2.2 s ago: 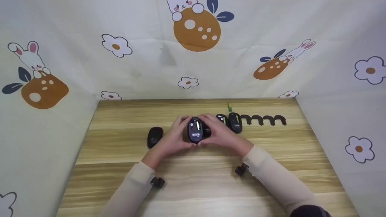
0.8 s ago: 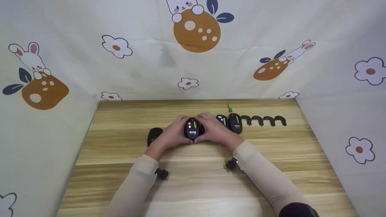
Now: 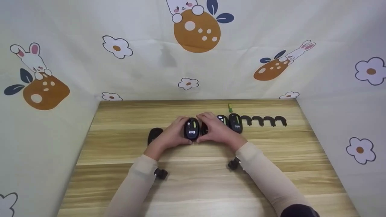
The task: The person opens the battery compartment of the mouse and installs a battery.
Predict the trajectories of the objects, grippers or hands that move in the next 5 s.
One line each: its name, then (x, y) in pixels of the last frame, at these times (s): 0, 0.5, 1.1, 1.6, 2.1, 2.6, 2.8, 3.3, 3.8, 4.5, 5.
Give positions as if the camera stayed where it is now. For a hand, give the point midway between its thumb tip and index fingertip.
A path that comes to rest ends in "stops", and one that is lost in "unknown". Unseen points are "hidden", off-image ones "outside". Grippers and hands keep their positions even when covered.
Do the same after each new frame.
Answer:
black wireless mouse: (155, 136) (155, 136) (155, 136) (155, 136) (155, 139) (156, 140) (159, 140) (168, 140) (180, 141) (194, 142) (200, 143)
left hand: (188, 131) (184, 130) (163, 129) (153, 135) (152, 141) (155, 142) (157, 142) (166, 142) (177, 143) (191, 143) (198, 144)
right hand: (194, 130) (193, 131) (176, 137) (163, 141) (156, 141) (156, 142) (159, 141) (169, 141) (180, 142) (194, 142) (200, 144)

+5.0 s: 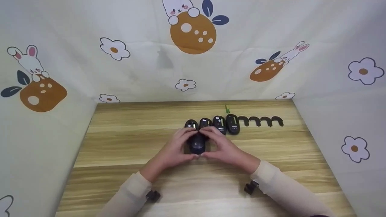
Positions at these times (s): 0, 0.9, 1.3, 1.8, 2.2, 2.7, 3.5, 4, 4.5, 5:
black wireless mouse: (197, 143) (201, 143) (203, 143) (202, 141) (202, 144) (201, 147) stops
black U-shaped battery cover: hidden hidden hidden hidden (202, 138) (201, 139) (202, 140) (203, 139) (209, 130) (221, 126)
right hand: (197, 144) (201, 145) (202, 146) (202, 144) (202, 142) (201, 143) (201, 144) (202, 141) (209, 133) (221, 129)

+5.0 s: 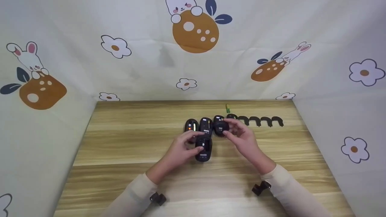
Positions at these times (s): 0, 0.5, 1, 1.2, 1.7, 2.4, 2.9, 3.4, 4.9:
black U-shaped battery cover: (221, 126) (236, 126) (253, 123) (258, 122) (269, 120) (286, 118) stops
right hand: (221, 129) (236, 129) (252, 126) (257, 125) (269, 122) (286, 119) stops

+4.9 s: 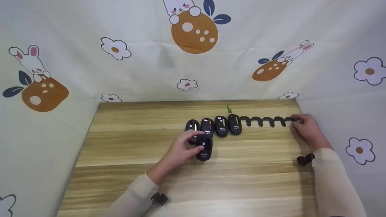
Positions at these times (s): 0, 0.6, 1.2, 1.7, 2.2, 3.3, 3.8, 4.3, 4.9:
green and yellow battery: (229, 109) (229, 109) (229, 109) (229, 109) (229, 109) (229, 101) (225, 104) (220, 115) (210, 131)
right hand: (291, 121) (283, 118) (250, 110) (234, 107) (227, 106) (226, 104) (220, 108) (216, 117) (207, 134)

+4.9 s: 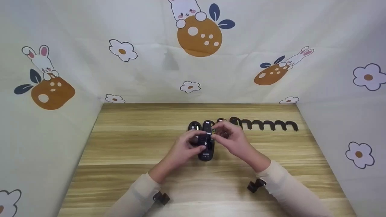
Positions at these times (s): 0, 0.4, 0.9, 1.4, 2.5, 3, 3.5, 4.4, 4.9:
black wireless mouse: (206, 148) (206, 148) (206, 148) (207, 148) (208, 149) (207, 148) (207, 148) (198, 142) (189, 137)
green and yellow battery: (213, 131) (210, 136) (210, 142) (211, 144) (212, 145) (210, 143) (210, 143) (202, 137) (192, 132)
left hand: (204, 142) (204, 142) (204, 142) (205, 142) (206, 143) (204, 140) (204, 141) (195, 143) (185, 139)
right hand: (209, 135) (207, 138) (207, 142) (208, 140) (208, 141) (207, 149) (207, 149) (198, 143) (190, 139)

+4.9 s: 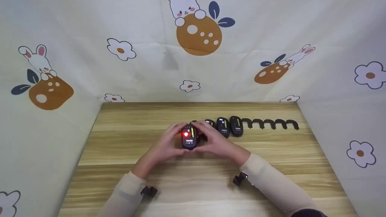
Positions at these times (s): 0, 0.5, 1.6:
black wireless mouse: (189, 137) (181, 133) (178, 133)
green and yellow battery: (192, 132) (184, 128) (181, 129)
left hand: (185, 139) (177, 135) (176, 135)
right hand: (190, 138) (182, 135) (177, 136)

